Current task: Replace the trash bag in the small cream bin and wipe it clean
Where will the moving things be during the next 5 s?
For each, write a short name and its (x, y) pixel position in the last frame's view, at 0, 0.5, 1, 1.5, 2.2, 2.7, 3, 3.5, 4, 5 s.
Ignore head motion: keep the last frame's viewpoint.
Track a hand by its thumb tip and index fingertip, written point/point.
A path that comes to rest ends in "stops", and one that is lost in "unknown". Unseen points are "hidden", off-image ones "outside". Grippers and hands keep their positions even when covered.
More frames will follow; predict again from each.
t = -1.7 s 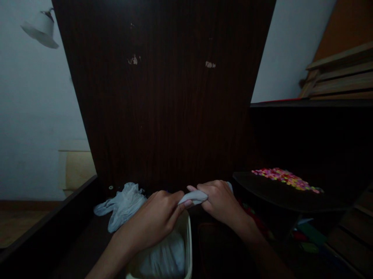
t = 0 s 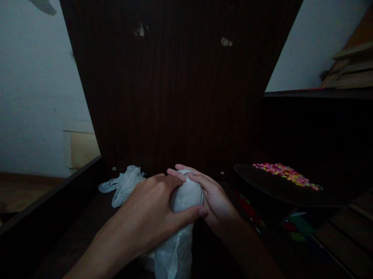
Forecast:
filled white plastic trash bag: (178, 225) (179, 211) (173, 212) (174, 214) (169, 214) (168, 219) (170, 216) (172, 219) (171, 220) (169, 219)
left hand: (199, 207)/(186, 189) (183, 204)/(195, 199) (181, 233)/(161, 230) (164, 230)/(155, 240) (175, 177)/(174, 164) (183, 171)/(181, 171) (181, 183)/(181, 177) (183, 199)/(193, 191) (187, 202)/(187, 200) (179, 187)/(177, 175)
right hand: (188, 173)/(177, 168) (189, 181)/(189, 171) (191, 180)/(194, 174) (190, 184)/(192, 174) (175, 208)/(183, 195) (172, 201)/(181, 195) (179, 199)/(186, 191) (186, 200)/(185, 186) (184, 192)/(183, 181) (183, 192)/(182, 172)

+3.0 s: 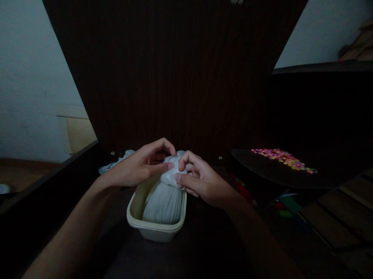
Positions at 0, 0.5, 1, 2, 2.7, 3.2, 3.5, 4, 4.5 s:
left hand: (177, 164)/(177, 158) (179, 178)/(189, 171) (183, 182)/(183, 180) (175, 168)/(174, 156) (180, 179)/(178, 164) (177, 171)/(178, 162) (178, 169)/(178, 164) (174, 169)/(179, 167) (173, 172)/(178, 174)
right hand: (175, 178)/(182, 171) (181, 179)/(181, 166) (181, 173)/(179, 162) (179, 173)/(179, 154) (182, 169)/(173, 160) (181, 170)/(179, 158) (180, 173)/(179, 157) (179, 178)/(176, 161) (183, 177)/(179, 160)

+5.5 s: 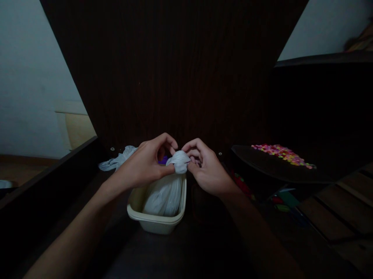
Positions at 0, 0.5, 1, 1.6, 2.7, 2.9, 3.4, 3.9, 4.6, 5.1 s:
left hand: (180, 165)/(178, 154) (178, 170)/(182, 167) (178, 161)/(179, 161) (178, 159)/(177, 161) (177, 151)/(184, 153) (178, 153)/(185, 156) (187, 161)/(186, 159) (184, 170)/(185, 160) (184, 173)/(176, 166) (186, 169)/(189, 161)
right hand: (186, 163)/(183, 153) (182, 173)/(180, 161) (189, 165)/(185, 150) (181, 175)/(175, 157) (172, 185)/(172, 156) (179, 160)/(179, 160) (186, 154)/(183, 155) (190, 149)/(185, 150) (193, 144)/(192, 147) (200, 138)/(199, 141)

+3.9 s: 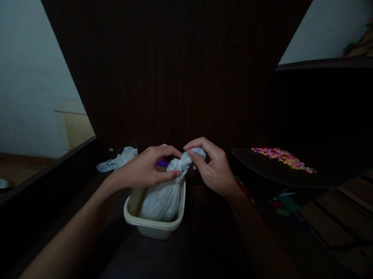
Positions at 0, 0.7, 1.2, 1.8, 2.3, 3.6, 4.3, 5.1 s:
filled white plastic trash bag: (164, 192) (165, 192) (166, 192) (164, 191) (164, 191) (166, 192) (162, 198) (171, 162)
left hand: (183, 173)/(185, 163) (183, 176)/(175, 169) (185, 172)/(188, 164) (182, 168)/(184, 163) (182, 175)/(189, 160) (185, 176)/(186, 151) (179, 173)/(169, 151) (133, 180)/(144, 175)
right hand: (189, 151)/(185, 153) (193, 147)/(191, 150) (200, 141)/(198, 144) (183, 161)/(192, 139) (193, 154)/(201, 133) (205, 153)/(234, 116) (162, 175)/(165, 167) (198, 124)/(201, 122)

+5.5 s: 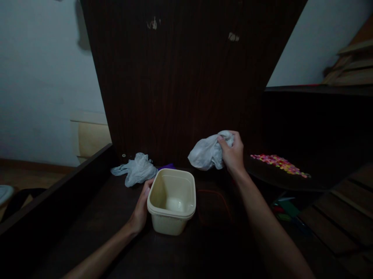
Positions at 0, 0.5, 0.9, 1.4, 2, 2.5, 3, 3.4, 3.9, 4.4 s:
small cream plastic bin: (171, 201) (172, 202) (173, 202) (174, 201) (170, 194) (172, 195) (177, 199) (179, 201) (187, 227) (187, 227)
filled white plastic trash bag: (209, 152) (202, 168) (197, 169) (194, 167) (200, 168) stops
left hand: (149, 186)/(160, 182) (148, 193)/(157, 181) (153, 222)/(161, 182) (168, 229)/(163, 181) (171, 215)/(165, 182) (172, 220)/(165, 178) (171, 233)/(165, 181) (173, 234)/(167, 183) (168, 259)/(166, 191) (169, 248)/(167, 189)
right hand: (219, 137)/(221, 133) (208, 165)/(209, 154) (205, 165)/(203, 161) (202, 166)/(200, 165) (193, 163)/(188, 161) (187, 162)/(183, 162) (184, 170)/(184, 168) (177, 164)/(176, 163) (168, 177)/(163, 169) (163, 172)/(163, 168)

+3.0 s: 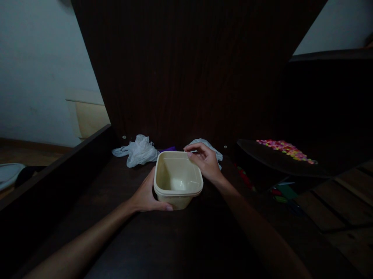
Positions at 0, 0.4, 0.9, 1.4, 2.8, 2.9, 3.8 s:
small cream plastic bin: (178, 180) (180, 181) (186, 203) (186, 203) (179, 178) (179, 181) (182, 191)
purple cleaning cloth: (169, 150) (169, 150) (166, 154) (167, 155) (175, 209) (176, 212) (170, 204)
left hand: (172, 210)/(166, 163) (173, 210)/(168, 165) (168, 231)/(167, 172) (170, 222)/(168, 170) (168, 200)/(161, 161) (168, 202)/(162, 162) (171, 204)/(164, 166)
right hand: (187, 152)/(186, 150) (179, 147)/(178, 145) (170, 159)/(164, 151) (164, 154)/(164, 151) (188, 204)/(168, 204) (189, 217)/(167, 217) (166, 227)/(164, 227)

